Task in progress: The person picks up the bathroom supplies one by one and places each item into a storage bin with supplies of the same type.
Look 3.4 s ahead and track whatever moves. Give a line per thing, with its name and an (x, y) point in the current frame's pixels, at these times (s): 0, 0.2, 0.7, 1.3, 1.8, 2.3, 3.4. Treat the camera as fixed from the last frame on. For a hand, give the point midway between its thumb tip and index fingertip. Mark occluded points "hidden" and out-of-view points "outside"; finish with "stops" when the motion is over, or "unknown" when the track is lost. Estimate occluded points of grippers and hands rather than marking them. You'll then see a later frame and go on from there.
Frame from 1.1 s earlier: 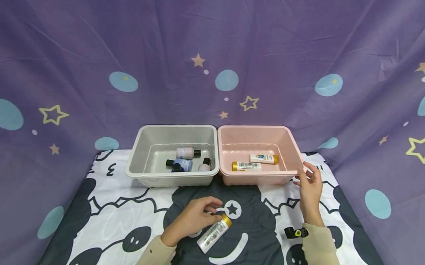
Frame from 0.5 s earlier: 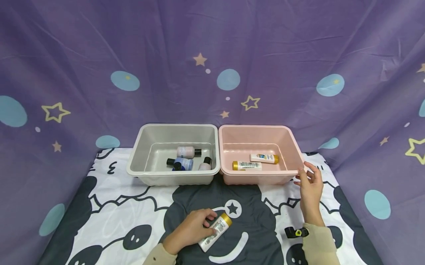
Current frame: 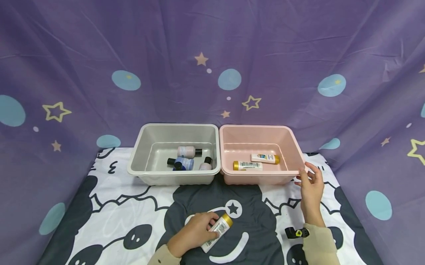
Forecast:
white bottle with gold cap: (216, 233) (217, 233) (217, 234) (220, 227) (233, 191) (250, 148) (239, 156)
left hand: (215, 228) (215, 228) (216, 228) (219, 218) (231, 184) (248, 142) (249, 133)

